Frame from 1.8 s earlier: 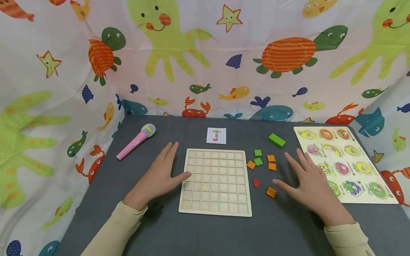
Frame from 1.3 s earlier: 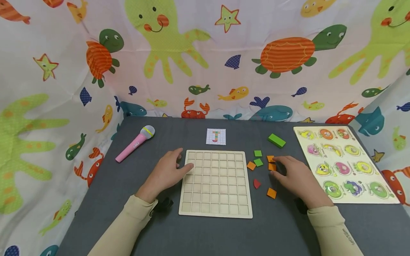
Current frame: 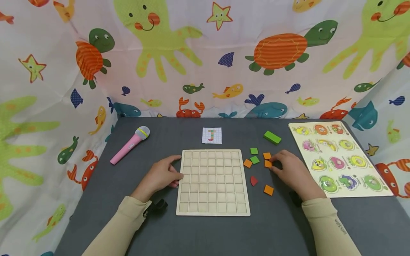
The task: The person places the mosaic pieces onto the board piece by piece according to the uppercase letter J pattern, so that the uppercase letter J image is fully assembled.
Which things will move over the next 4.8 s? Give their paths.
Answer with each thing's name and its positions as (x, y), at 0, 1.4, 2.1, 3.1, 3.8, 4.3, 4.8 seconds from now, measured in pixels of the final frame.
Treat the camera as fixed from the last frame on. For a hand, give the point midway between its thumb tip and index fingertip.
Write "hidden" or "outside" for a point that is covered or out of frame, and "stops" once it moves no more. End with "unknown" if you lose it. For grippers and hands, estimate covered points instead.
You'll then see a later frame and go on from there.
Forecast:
orange square tile: (268, 164) (203, 159) stops
right hand: (270, 165) (206, 159) (207, 162) (208, 161) (254, 160) (256, 160) (259, 161)

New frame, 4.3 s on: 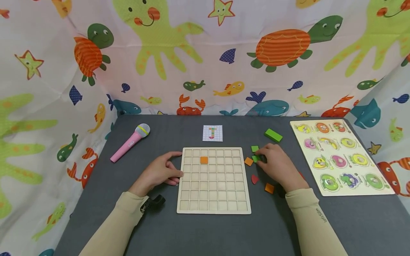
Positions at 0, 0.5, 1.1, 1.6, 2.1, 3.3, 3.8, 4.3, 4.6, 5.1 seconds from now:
green square tile: (256, 159) (257, 158) (230, 155) (212, 158) stops
right hand: (257, 158) (260, 159) (234, 156) (216, 158) (215, 159) (215, 160) (232, 154) (267, 154) stops

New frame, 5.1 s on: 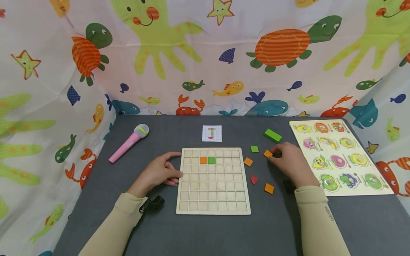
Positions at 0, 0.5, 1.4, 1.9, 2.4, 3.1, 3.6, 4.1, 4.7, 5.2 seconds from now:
orange square tile: (268, 154) (267, 154) (225, 156) (220, 159) stops
right hand: (269, 156) (269, 156) (229, 156) (224, 160) (224, 160) (223, 160) (223, 160) (223, 160) (235, 157) (260, 169)

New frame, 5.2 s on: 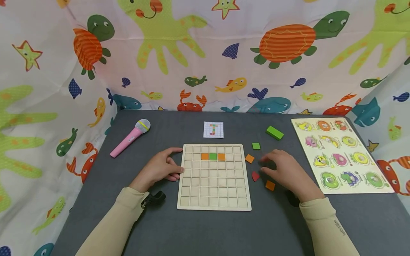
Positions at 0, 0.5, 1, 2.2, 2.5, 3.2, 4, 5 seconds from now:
orange square tile: (270, 186) (270, 185) (270, 185) (237, 170) (218, 165) (213, 164) stops
green square tile: (256, 146) (256, 146) (256, 146) (256, 146) (256, 146) (256, 146) (256, 146) (238, 156)
right hand: (261, 166) (271, 184) (271, 187) (242, 171) (223, 167) (217, 165) (258, 146) (241, 158)

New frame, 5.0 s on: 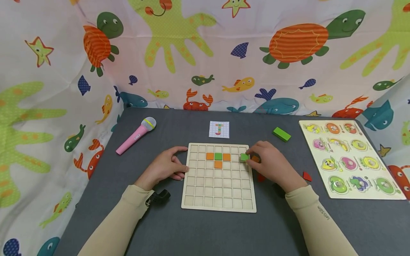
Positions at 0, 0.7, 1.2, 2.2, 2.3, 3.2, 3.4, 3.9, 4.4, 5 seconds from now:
green square tile: (244, 157) (218, 172) stops
orange square tile: (255, 159) (255, 159) (255, 159) (254, 159) (249, 162) (218, 181) stops
right hand: (247, 159) (222, 174) (223, 172) (255, 161) (250, 164) (220, 182) (221, 181) (275, 171) (305, 173) (299, 176)

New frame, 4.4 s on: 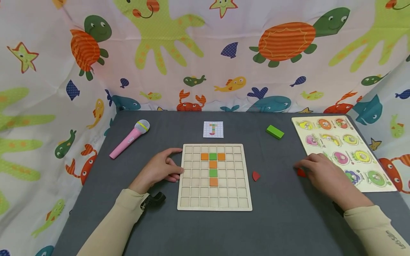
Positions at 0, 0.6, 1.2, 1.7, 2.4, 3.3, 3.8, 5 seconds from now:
red quarter-circle tile: (300, 172) (294, 171) (257, 174) (220, 189) (214, 190) (213, 191) (213, 191) hidden
red quarter-circle tile: (256, 176) (256, 176) (256, 176) (256, 176) (256, 176) (256, 176) (256, 176) (206, 192)
right hand: (299, 170) (293, 173) (257, 175) (221, 189) (214, 190) (245, 181) (259, 178) (209, 191)

